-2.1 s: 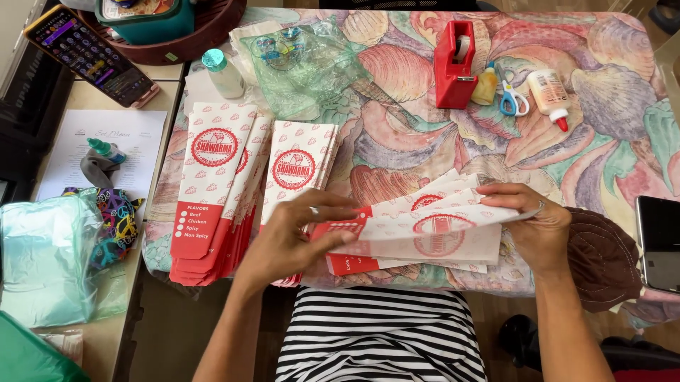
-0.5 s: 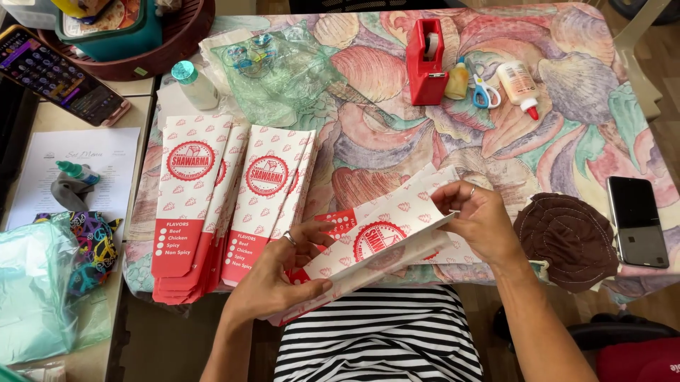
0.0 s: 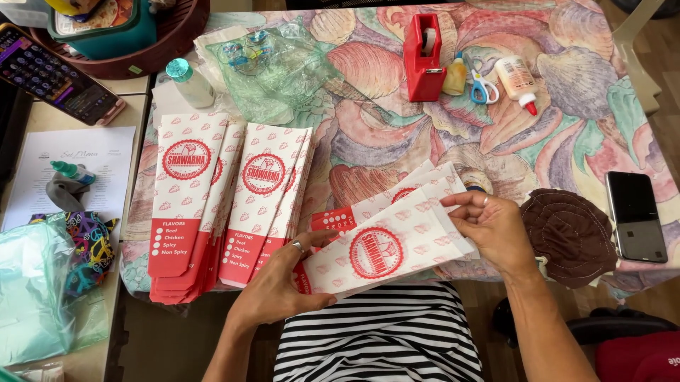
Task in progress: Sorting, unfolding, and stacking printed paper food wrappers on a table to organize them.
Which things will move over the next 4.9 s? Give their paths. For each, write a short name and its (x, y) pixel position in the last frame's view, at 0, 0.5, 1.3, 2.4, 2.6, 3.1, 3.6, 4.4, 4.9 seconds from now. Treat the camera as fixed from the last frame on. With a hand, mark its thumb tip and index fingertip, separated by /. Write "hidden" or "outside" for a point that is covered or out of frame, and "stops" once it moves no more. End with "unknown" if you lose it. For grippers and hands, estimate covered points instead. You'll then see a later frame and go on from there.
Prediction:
bunch of shawarma wrappers: (374, 257) (221, 273) (360, 268) (226, 288) (233, 283) (333, 281) (228, 293) (329, 291) (227, 291)
red and white shawarma wrapper: hidden (399, 221) (390, 210) hidden hidden hidden hidden hidden hidden
red and white shawarma wrapper: hidden hidden hidden hidden hidden hidden (402, 224) (386, 214) hidden
red and white shawarma wrapper: hidden hidden hidden hidden hidden hidden hidden (403, 273) (405, 219)
left hand: (329, 300)/(332, 234) (186, 336)/(164, 278) (313, 313)/(313, 248) (178, 352)/(162, 282) (180, 350)/(160, 279) (284, 321)/(282, 258) (182, 357)/(167, 287) (281, 332)/(281, 266) (176, 361)/(155, 293)
right hand: (447, 219)/(444, 202) (475, 209)/(474, 202) (429, 235)/(429, 224) (471, 210)/(468, 201) (480, 198)/(474, 190) (416, 236)/(415, 222) (469, 212)/(465, 202) (417, 243)/(416, 220) (475, 199)/(469, 193)

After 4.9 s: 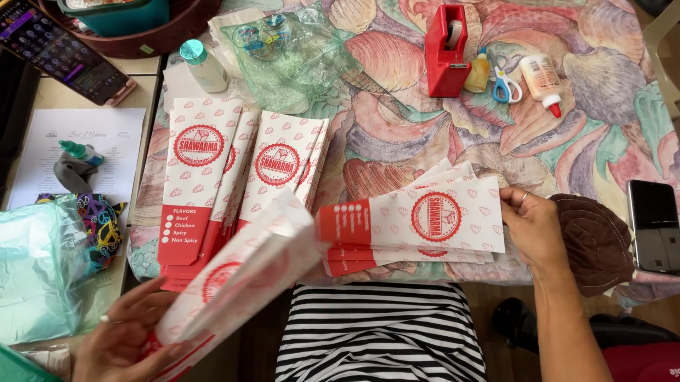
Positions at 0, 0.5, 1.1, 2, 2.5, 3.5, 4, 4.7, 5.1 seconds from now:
bunch of shawarma wrappers: (236, 282) (334, 286) (214, 294) (366, 286) (218, 281) (183, 296) (362, 271) (424, 222) (431, 219)
red and white shawarma wrapper: (418, 218) (407, 206) hidden hidden hidden hidden hidden hidden hidden
red and white shawarma wrapper: hidden (389, 272) (418, 216) (406, 213) hidden hidden hidden hidden hidden
red and white shawarma wrapper: hidden hidden hidden (444, 263) (413, 219) hidden hidden hidden hidden
red and white shawarma wrapper: hidden hidden hidden hidden hidden (435, 212) (402, 201) hidden hidden
left hand: (183, 351)/(163, 281) (278, 324)/(275, 259) (178, 351)/(159, 329) (316, 321)/(316, 255) (184, 347)/(156, 275) (201, 333)/(174, 265) (315, 312)/(317, 234) (383, 275)/(395, 190) (370, 257)/(386, 185)
right hand: (492, 201)/(486, 194) (423, 242)/(424, 222) (488, 203)/(487, 197) (451, 244)/(454, 220) (496, 206)/(490, 195) (504, 209)/(509, 198) (464, 237)/(460, 203) (504, 228)/(502, 212) (505, 233)/(501, 220)

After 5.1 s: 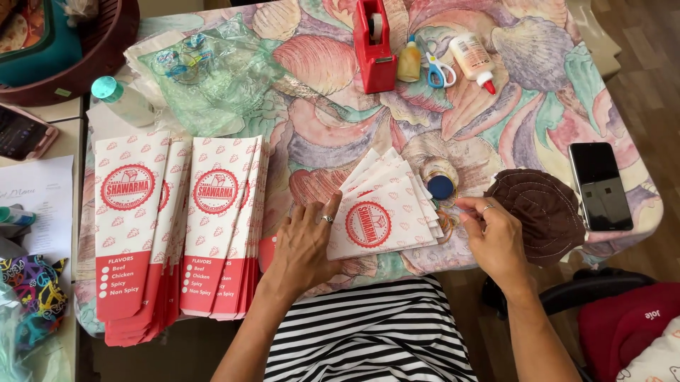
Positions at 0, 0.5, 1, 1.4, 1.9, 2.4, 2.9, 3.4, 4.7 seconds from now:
bunch of shawarma wrappers: (363, 226) (345, 222) (325, 222) (325, 222) (325, 222) (325, 222) (325, 222) hidden hidden
bunch of shawarma wrappers: (212, 215) (212, 215) (221, 214) (222, 206) (323, 254) (338, 268) (279, 291) (174, 309) (317, 287)
red and white shawarma wrapper: hidden hidden hidden hidden hidden hidden (346, 241) (364, 211) (349, 208)
left hand: (334, 265)/(336, 190) (328, 251)/(309, 185) (240, 234)/(199, 214) (237, 247)/(194, 208) (301, 300)/(292, 250) (304, 316)/(290, 251) (246, 348)/(221, 281) outside/(97, 317) (288, 342)/(267, 268)
right hand: (463, 217)/(457, 204) (431, 221)/(433, 198) (401, 242)/(394, 220) (406, 227)/(400, 204) (394, 214)/(393, 196) (411, 221)/(402, 204) (384, 224)/(378, 212) (434, 191)/(431, 190) (383, 238)/(383, 219)

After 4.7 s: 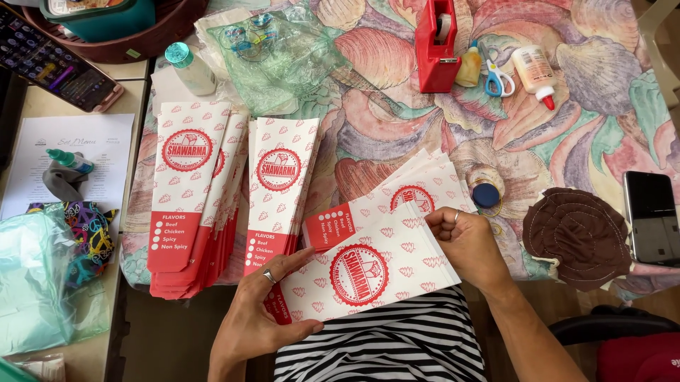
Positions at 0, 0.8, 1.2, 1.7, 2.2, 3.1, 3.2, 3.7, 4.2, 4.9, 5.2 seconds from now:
bunch of shawarma wrappers: (356, 276) (245, 291) (348, 279) (297, 288) (301, 294) (212, 300) (251, 298) (335, 284) (234, 296) (320, 286) (218, 293)
red and white shawarma wrapper: hidden hidden hidden (413, 238) (391, 211) hidden hidden hidden hidden hidden hidden
red and white shawarma wrapper: hidden hidden hidden hidden hidden hidden hidden (412, 252) (385, 208) (385, 208) hidden
red and white shawarma wrapper: hidden hidden hidden hidden hidden hidden hidden hidden hidden (405, 251) (399, 212)
left hand: (321, 324)/(311, 250) (213, 359)/(186, 285) (311, 328)/(300, 250) (262, 341)/(249, 272) (263, 349)/(245, 272) (184, 377)/(152, 297) (215, 367)/(189, 286) (301, 335)/(285, 258) (207, 366)/(176, 298) (286, 334)/(271, 263) (194, 367)/(153, 286)
right hand: (419, 239)/(420, 221) (469, 186)/(465, 177) (416, 243)/(414, 228) (454, 210)/(453, 193) (420, 227)/(418, 215) (473, 189)/(470, 178) (457, 191)/(455, 184) (420, 240)/(418, 222) (473, 185)/(472, 178) (439, 227)/(438, 210) (471, 192)/(469, 183)

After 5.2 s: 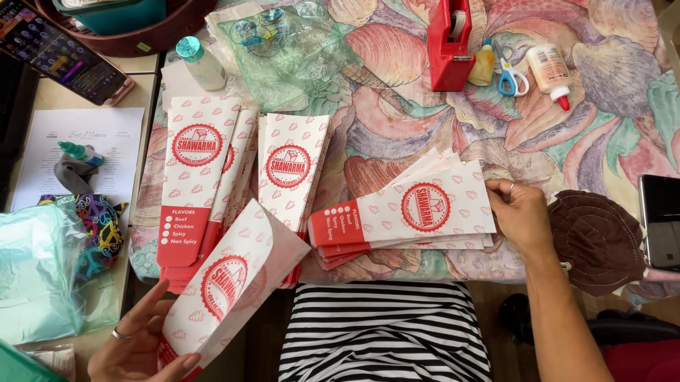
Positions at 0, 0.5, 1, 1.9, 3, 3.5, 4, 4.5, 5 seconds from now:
bunch of shawarma wrappers: (228, 289) (376, 278) (412, 214) (412, 214) hidden hidden hidden hidden hidden
bunch of shawarma wrappers: (286, 183) (286, 183) (283, 188) (363, 253) (239, 286) (335, 279) (337, 287) (257, 287) (351, 285)
red and white shawarma wrapper: hidden hidden hidden hidden hidden hidden (418, 256) (408, 209) (403, 208)
left hand: (202, 360)/(162, 280) (326, 318)/(316, 239) (309, 223)/(261, 196) (323, 297)/(304, 225) (200, 359)/(167, 275) (288, 332)/(270, 252) (294, 334)/(278, 257) (216, 358)/(178, 278) (304, 337)/(288, 255)
right hand: (481, 192)/(479, 183) (430, 245)/(430, 225) (500, 191)/(500, 177) (433, 221)/(434, 196) (481, 199)/(478, 186) (434, 238)/(429, 220) (445, 232)/(442, 217) (478, 193)/(476, 184) (433, 246)/(429, 228)

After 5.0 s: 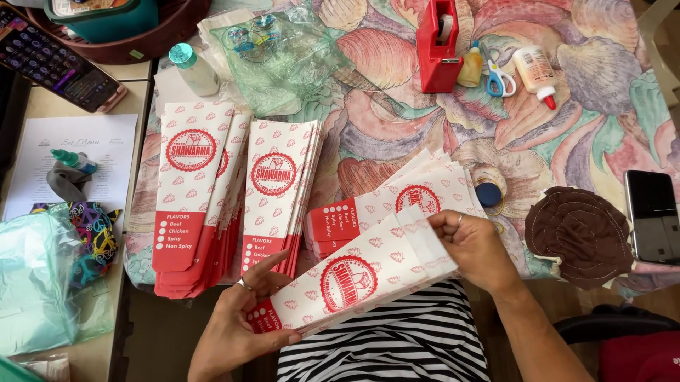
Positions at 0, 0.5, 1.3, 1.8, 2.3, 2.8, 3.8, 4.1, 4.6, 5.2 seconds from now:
bunch of shawarma wrappers: (345, 283) (214, 291) (282, 284) (272, 293) (282, 295) (187, 301) (309, 284) (208, 295) (338, 281) (359, 271)
red and white shawarma wrapper: hidden (267, 241) (344, 249) (335, 258) (357, 262) (393, 208) (387, 197) hidden hidden hidden
red and white shawarma wrapper: hidden hidden hidden hidden hidden hidden (411, 239) (400, 212) (394, 208) (394, 208)
left hand: (300, 336)/(282, 256) (122, 373)/(123, 306) (221, 361)/(199, 277) (202, 368)/(183, 284) (219, 362)/(203, 273) (105, 379)/(96, 308) (268, 337)/(249, 259) (172, 376)/(133, 293) (300, 319)/(288, 248) (329, 337)/(308, 249)
right hand: (425, 244)/(421, 226) (477, 193)/(473, 181) (416, 225)/(415, 218) (416, 232)/(414, 227) (412, 237)/(408, 208) (459, 193)/(470, 190) (459, 211)/(457, 197) (476, 190)/(471, 181) (421, 242)/(420, 228) (422, 244)/(418, 225)

